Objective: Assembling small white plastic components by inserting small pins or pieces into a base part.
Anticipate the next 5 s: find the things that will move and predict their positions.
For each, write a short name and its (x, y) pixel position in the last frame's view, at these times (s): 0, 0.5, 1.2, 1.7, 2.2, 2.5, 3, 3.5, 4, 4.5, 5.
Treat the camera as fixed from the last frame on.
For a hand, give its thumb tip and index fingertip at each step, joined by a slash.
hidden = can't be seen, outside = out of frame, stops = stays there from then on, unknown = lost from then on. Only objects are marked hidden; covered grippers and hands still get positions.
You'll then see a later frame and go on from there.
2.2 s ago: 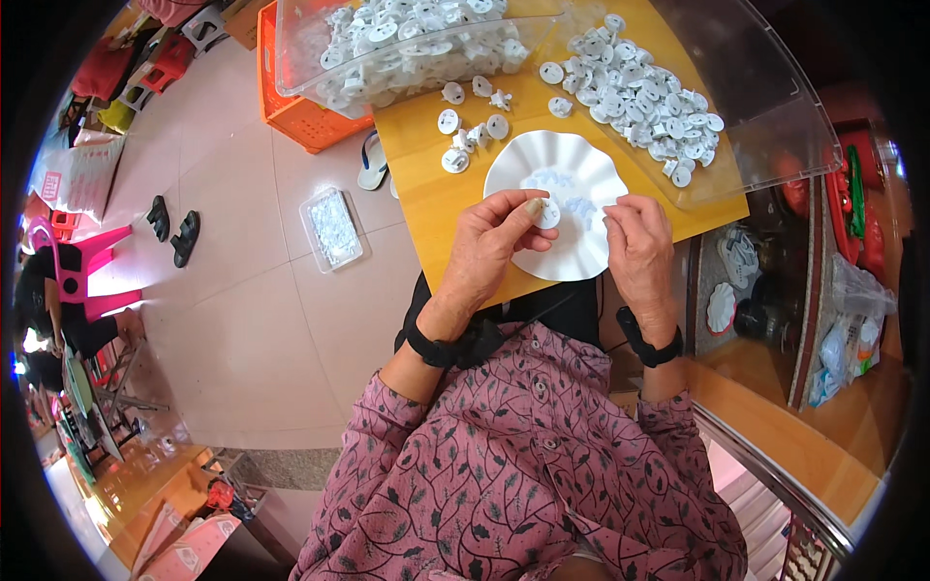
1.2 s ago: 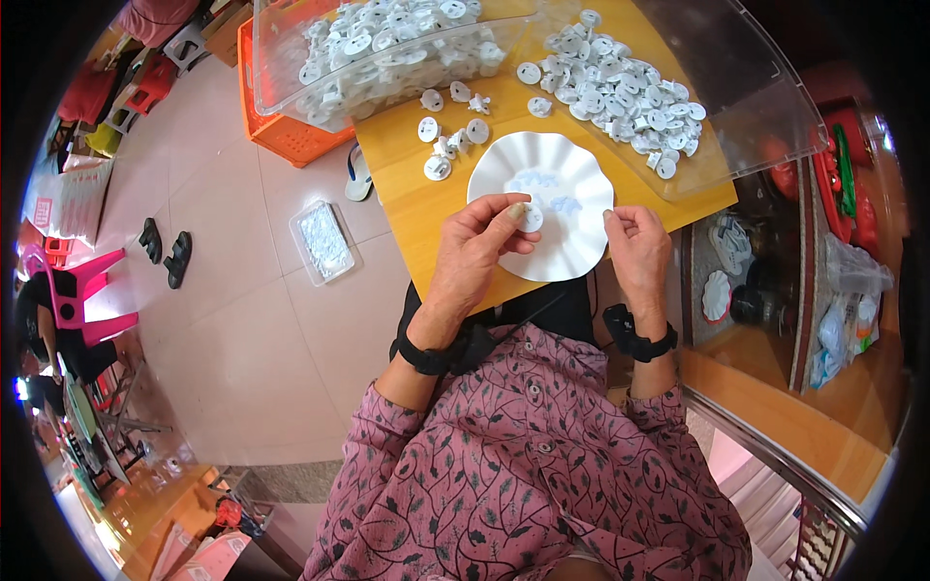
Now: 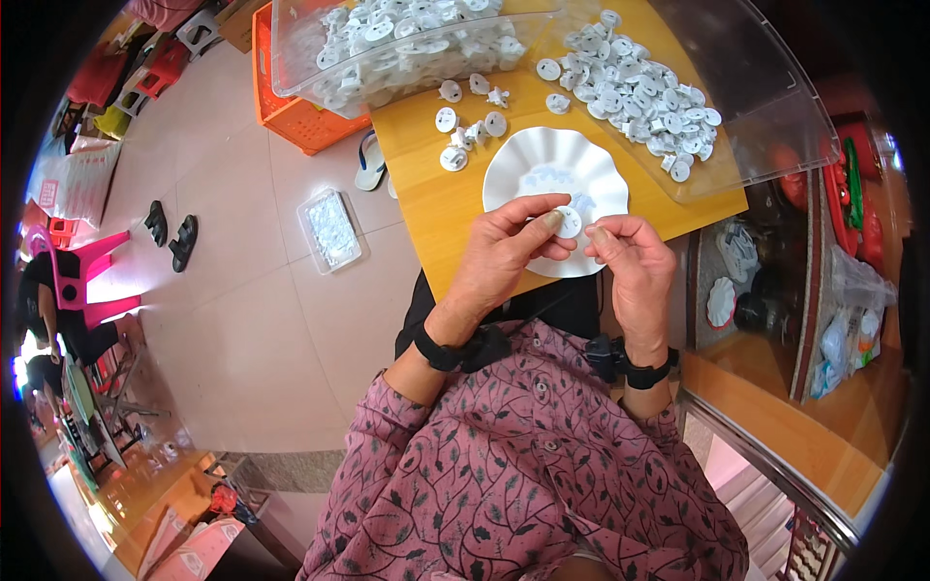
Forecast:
left hand: (552, 219)/(567, 201) (557, 227)/(570, 204) (558, 230)/(567, 197) (560, 238)/(569, 203) (563, 239)/(569, 205) (561, 237)/(568, 203) (564, 240)/(571, 205) (568, 241)/(573, 206) (568, 239)/(572, 205) (554, 230)/(561, 196) (548, 225)/(555, 193)
right hand: (598, 231)/(596, 226) (593, 229)/(592, 225) (590, 230)/(591, 219) (588, 233)/(588, 223) (585, 233)/(588, 223) (587, 234)/(588, 224) (589, 232)/(592, 225) (589, 230)/(591, 223) (590, 229)/(593, 224) (586, 231)/(587, 216) (583, 234)/(575, 215)

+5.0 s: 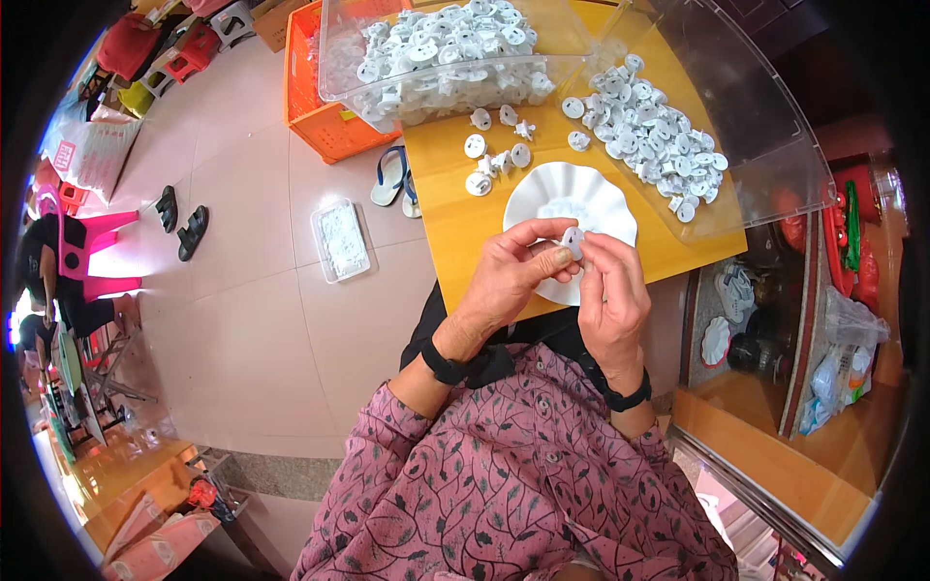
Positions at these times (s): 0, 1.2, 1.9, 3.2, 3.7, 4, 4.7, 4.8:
white round plastic base part: (573, 241) hidden (596, 226) (517, 106) hidden hidden hidden hidden
white round plastic base part: hidden hidden hidden hidden hidden hidden (643, 188) (624, 208)
left hand: (563, 252)/(572, 223) (522, 170)/(534, 159) (551, 220)/(553, 217) (510, 100)/(510, 88) (512, 138)/(516, 130) (540, 216)/(547, 211) (562, 240)/(566, 231) (569, 240)/(569, 224)
right hand: (595, 263)/(590, 245) (598, 253)/(593, 239) (610, 231)/(614, 225) (610, 241)/(609, 228) (654, 206)/(655, 194) (642, 183)/(653, 180) (648, 201)/(651, 200) (632, 224)/(635, 222)

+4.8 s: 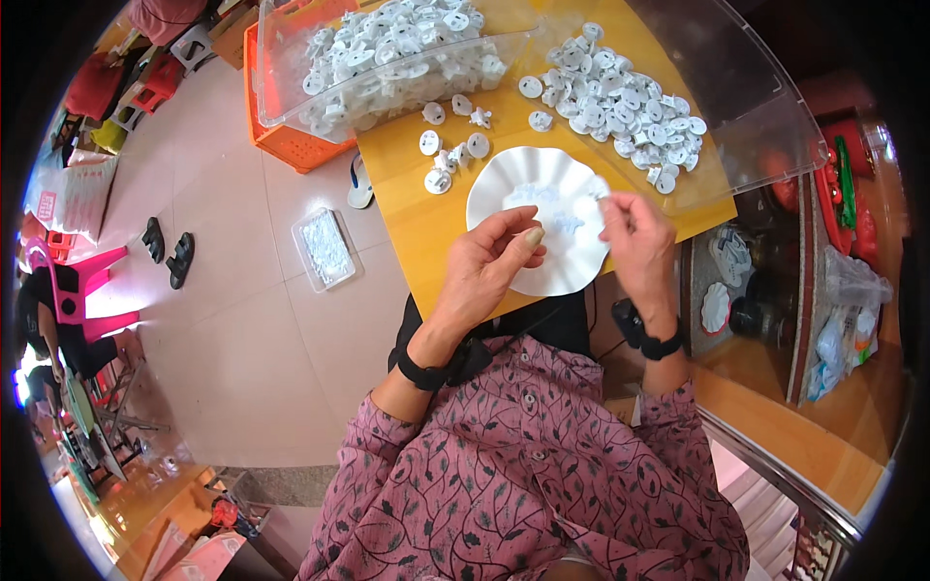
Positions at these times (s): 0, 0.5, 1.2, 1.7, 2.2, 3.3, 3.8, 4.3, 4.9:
white round plastic base part: (596, 190) (541, 253) (491, 233) (481, 225) (483, 221) (530, 295) (530, 293) (530, 293) (511, 282)
left hand: (535, 233)/(537, 215) (545, 254)/(547, 237) (485, 221)/(501, 208) (466, 224)/(484, 198) (470, 220)/(487, 197) (534, 294)/(546, 289) (533, 290)/(546, 285) (532, 288)/(545, 287) (520, 277)/(535, 269)
right hand: (605, 206)/(609, 203) (557, 268)/(558, 259) (604, 248)/(591, 224) (571, 224)/(551, 187) (550, 224)/(526, 196) (583, 236)/(569, 210) (561, 234)/(541, 204) (583, 240)/(564, 228) (599, 251)/(582, 234)

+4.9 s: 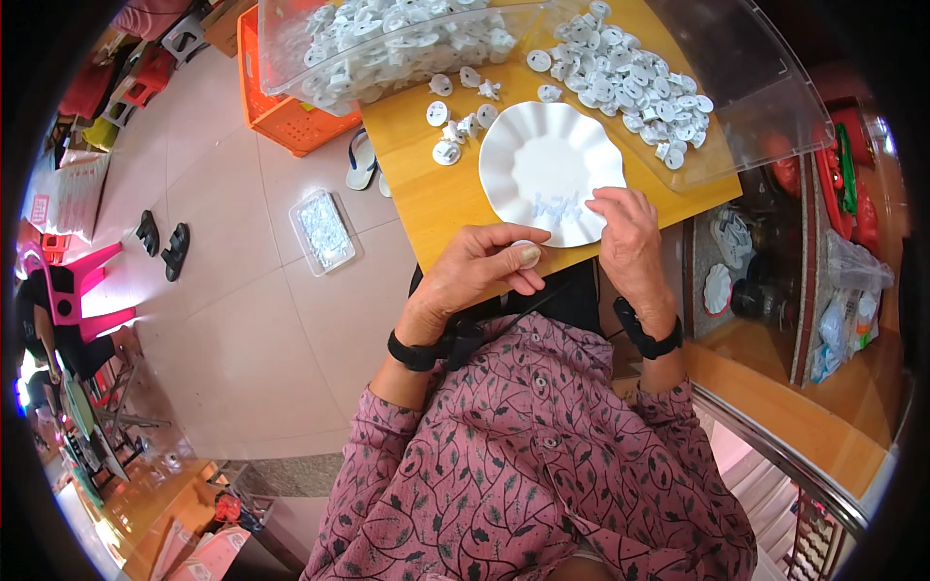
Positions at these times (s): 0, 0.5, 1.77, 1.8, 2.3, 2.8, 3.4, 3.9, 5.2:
white round plastic base part: (525, 254) (520, 222) (539, 221) (540, 221) (545, 236) (549, 235) (545, 227) stops
left hand: (534, 248)/(547, 241) (508, 218)/(531, 197) (521, 220)/(539, 197) (522, 220)/(540, 196) (543, 230)/(558, 215) (547, 230)/(555, 231) (530, 227)/(546, 203) (533, 236)/(544, 200) (541, 242)/(543, 203)
right hand: (611, 223)/(594, 206) (596, 245)/(582, 218) (585, 230)/(586, 223) (584, 229)/(585, 223) (581, 224)/(580, 218) (574, 233)/(568, 225) (580, 229)/(580, 229) (568, 229)/(571, 226) (563, 230)/(568, 224)

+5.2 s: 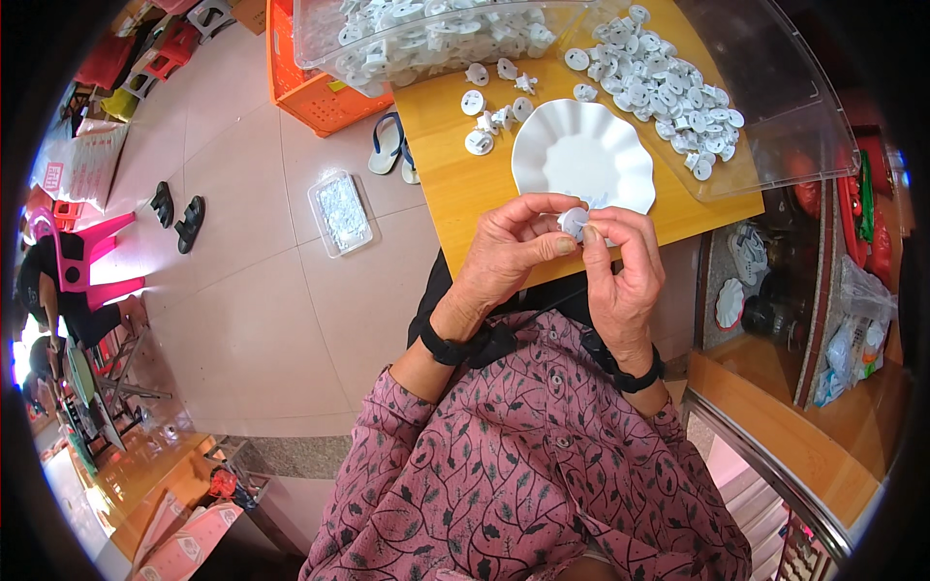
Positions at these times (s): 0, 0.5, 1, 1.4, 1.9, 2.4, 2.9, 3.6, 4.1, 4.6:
left hand: (569, 240)/(574, 201) (570, 242)/(573, 204) (571, 245)/(574, 209) (565, 239)/(569, 205) (567, 243)/(571, 208) (564, 237)/(569, 201) (565, 241)/(570, 205) (554, 227)/(562, 195) (458, 11)/(467, 7) (496, 119)/(504, 111)
right hand: (593, 231)/(598, 225) (590, 231)/(595, 225) (587, 229)/(591, 223) (583, 228)/(589, 223) (584, 229)/(589, 222) (585, 226)/(588, 222) (583, 223)/(586, 220) (584, 234)/(574, 210) (641, 227)/(641, 211) (640, 214)/(639, 204)

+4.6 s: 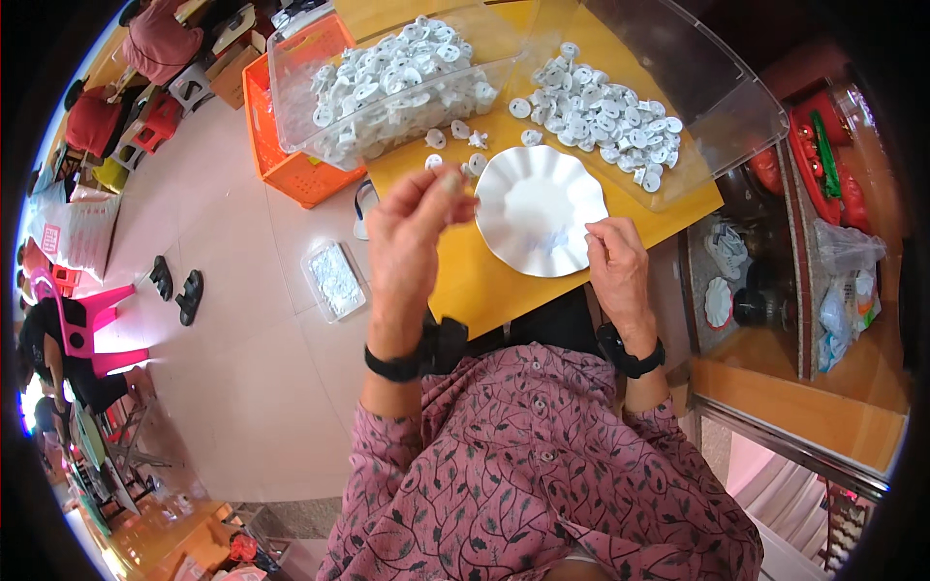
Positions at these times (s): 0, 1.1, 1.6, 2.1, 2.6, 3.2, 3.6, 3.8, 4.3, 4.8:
white round plastic base part: hidden hidden (582, 138) (544, 246) (503, 249) (507, 256) (511, 261) (512, 264) (543, 278) (545, 277)
left hand: (449, 179)/(457, 170) (508, 244)/(515, 241) (508, 247)/(514, 243) (521, 256)/(528, 236) (500, 256)/(507, 235) unknown
right hand: (597, 236)/(594, 227) (584, 142)/(584, 121) (587, 139)/(591, 133) (557, 237)/(555, 235) (587, 250)/(587, 239) (557, 285)/(558, 266) (572, 269)/(575, 266) (580, 260)/(573, 256) (568, 263)/(558, 259) (564, 263)/(560, 258)

